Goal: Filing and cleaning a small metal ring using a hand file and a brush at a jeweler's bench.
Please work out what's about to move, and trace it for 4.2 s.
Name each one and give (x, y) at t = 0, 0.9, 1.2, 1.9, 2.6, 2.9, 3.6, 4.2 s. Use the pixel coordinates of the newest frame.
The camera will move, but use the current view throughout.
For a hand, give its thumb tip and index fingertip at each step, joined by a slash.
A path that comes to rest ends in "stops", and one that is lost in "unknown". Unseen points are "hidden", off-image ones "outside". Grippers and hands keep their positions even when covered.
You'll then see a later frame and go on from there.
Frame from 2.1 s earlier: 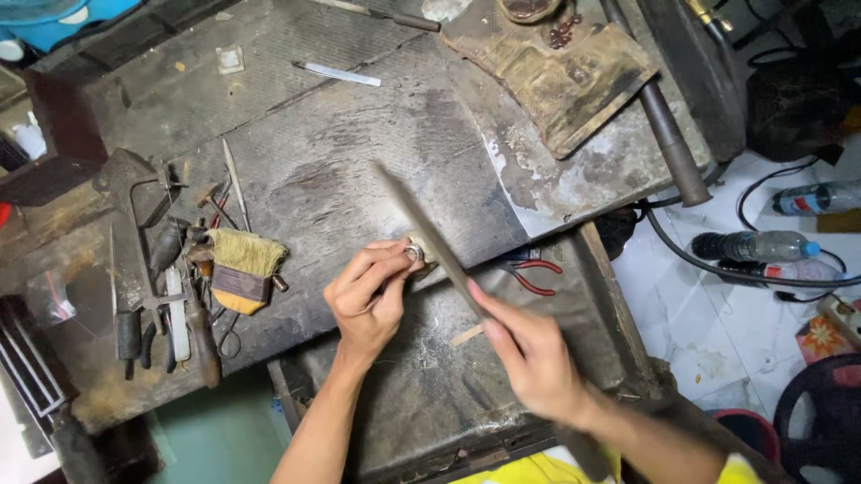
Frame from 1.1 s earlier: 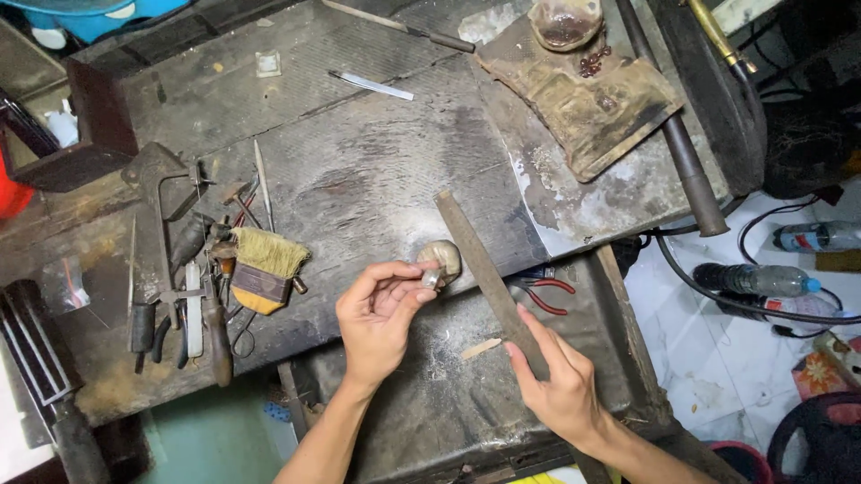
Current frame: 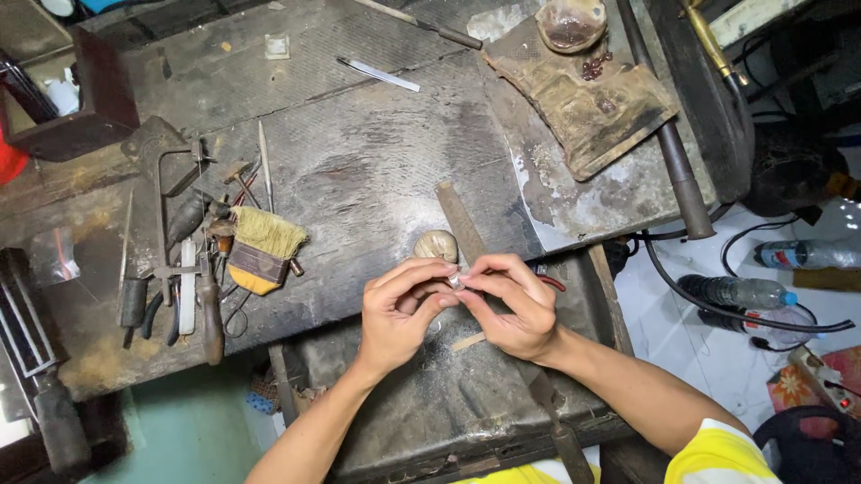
small silver ring: (456, 281) (455, 288) (455, 285) (456, 285) (456, 287) (452, 285) (451, 287) (430, 259)
left hand: (455, 290)/(454, 271) (460, 294)/(450, 269) (456, 292)/(446, 264) (457, 290)/(457, 288) (458, 295)/(456, 296) (443, 284)/(446, 281) (456, 302)/(447, 271) (434, 273)/(424, 262)
right hand: (458, 286)/(460, 279) (460, 281)/(464, 274) (461, 281)/(463, 277) (467, 284)/(460, 279) (462, 287)/(455, 269) (462, 288)/(458, 278) (460, 287)/(461, 278) (493, 309)/(484, 291)

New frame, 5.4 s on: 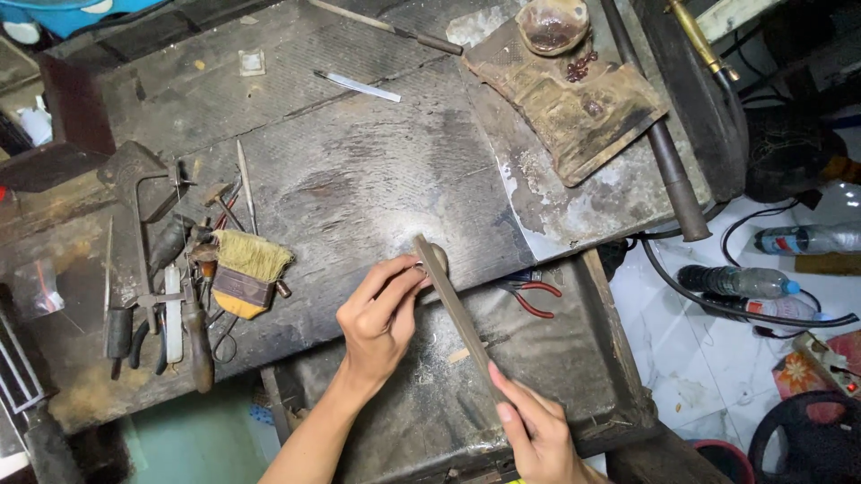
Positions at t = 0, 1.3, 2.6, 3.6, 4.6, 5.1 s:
large flat hand file: (492, 376) (474, 310) (467, 318) (488, 340) (496, 386) (493, 341)
right hand: (499, 412)/(493, 371) (476, 341)/(467, 296) (470, 351)/(463, 304) (492, 379)/(490, 338) (499, 416)/(495, 379) (497, 379)/(496, 341)

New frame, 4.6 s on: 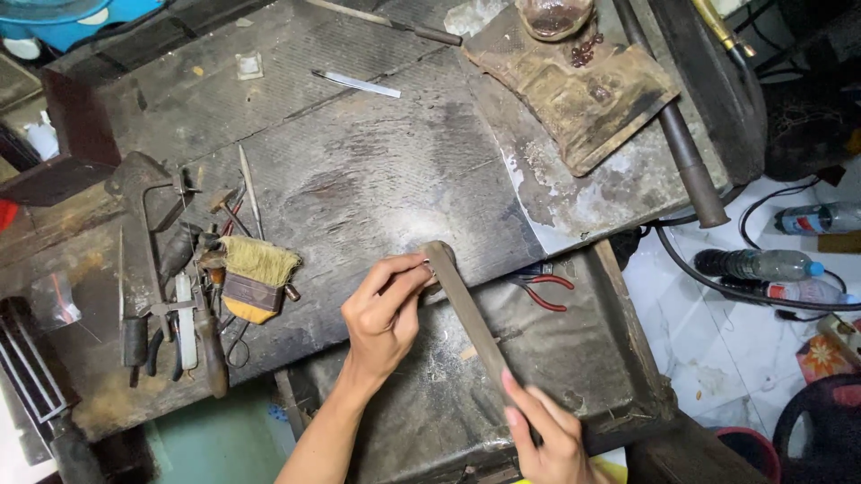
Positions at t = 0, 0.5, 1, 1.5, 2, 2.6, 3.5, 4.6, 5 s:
large flat hand file: (504, 383) (501, 338) (477, 305) (503, 375) (508, 364) (485, 318) (503, 391) (482, 306) (504, 379)
right hand: (508, 413)/(503, 376) (506, 377)/(503, 339) (484, 337)/(469, 294) (501, 402)/(497, 365) (510, 402)/(509, 361) (490, 354)/(485, 312) (514, 428)/(507, 389) (490, 335)/(472, 289) (512, 413)/(506, 370)

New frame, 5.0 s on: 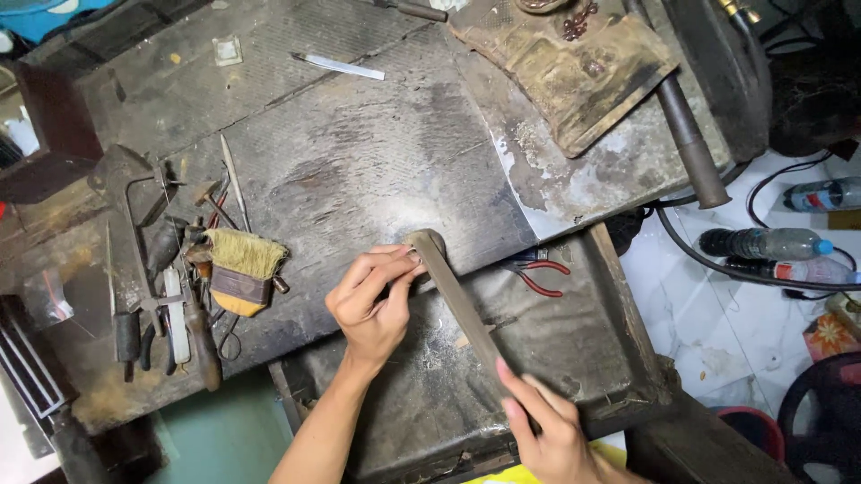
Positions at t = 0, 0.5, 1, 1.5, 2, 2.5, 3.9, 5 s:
small silver ring: (414, 255) (413, 258) (413, 260) (415, 263) (416, 262) (418, 263) (410, 273) (417, 281)
large flat hand file: (498, 371) (499, 371) (477, 305) (483, 326) (502, 380) (492, 351) (518, 312) (511, 320)
left hand: (415, 269)/(415, 263) (417, 271)/(414, 268) (410, 274)/(412, 268) (409, 276)/(415, 272) (410, 277)/(418, 271) (410, 278)/(416, 269) (409, 287)/(401, 277) (417, 292)/(409, 276)
right hand: (506, 406)/(499, 363) (510, 410)/(503, 366) (489, 338)/(474, 294) (486, 352)/(474, 310) (513, 418)/(504, 374) (501, 391)/(497, 349) (519, 340)/(518, 296) (423, 286)/(424, 272)

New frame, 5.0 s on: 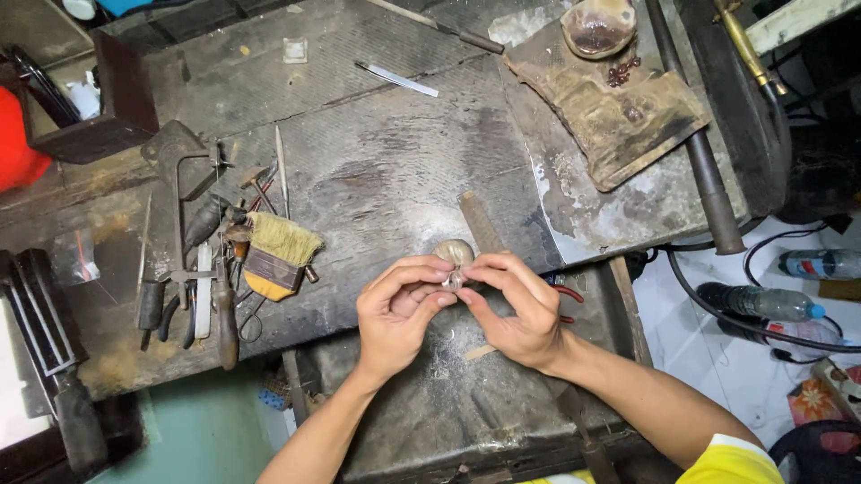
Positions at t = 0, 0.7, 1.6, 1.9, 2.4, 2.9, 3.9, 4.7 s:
small silver ring: (456, 278) (447, 285) (451, 285) (452, 286) (453, 285) (453, 287) (388, 284) (399, 279)
left hand: (449, 291)/(444, 275) (449, 288)/(436, 265) (458, 291)/(447, 273) (459, 292)/(448, 274) (461, 294)/(448, 274) (466, 306)/(450, 279) (469, 411)/(484, 391) (409, 283)/(399, 277)
right hand: (460, 285)/(463, 271) (458, 283)/(457, 270) (468, 288)/(459, 276) (469, 289)/(458, 277) (469, 290)/(459, 278) (461, 292)/(458, 277) (442, 441)/(395, 394) (525, 378)/(551, 320)

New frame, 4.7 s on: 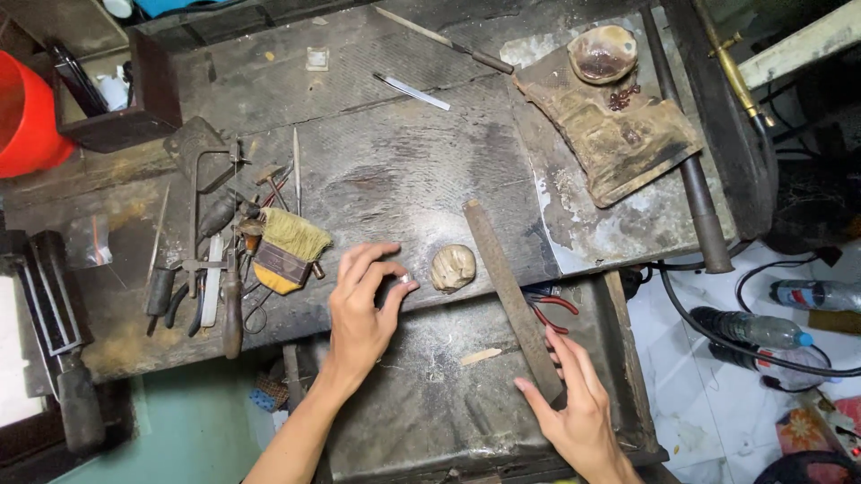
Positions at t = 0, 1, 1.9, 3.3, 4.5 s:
small silver ring: (405, 278) (425, 283) hidden hidden hidden
large flat hand file: (530, 339) (588, 371) (609, 336) (611, 354) (611, 354)
wide yellow bristle brush: (288, 251) (288, 251) (288, 251) (411, 145) (479, 146)
left hand: (413, 284)/(404, 277) (423, 294)/(424, 281) (422, 307)/(420, 292) (383, 280)/(387, 257) (356, 257)/(354, 244)
right hand: (519, 386)/(548, 330) (585, 414)/(613, 377) (581, 338)/(608, 301) (432, 126)/(407, 118) (513, 132)/(477, 154)

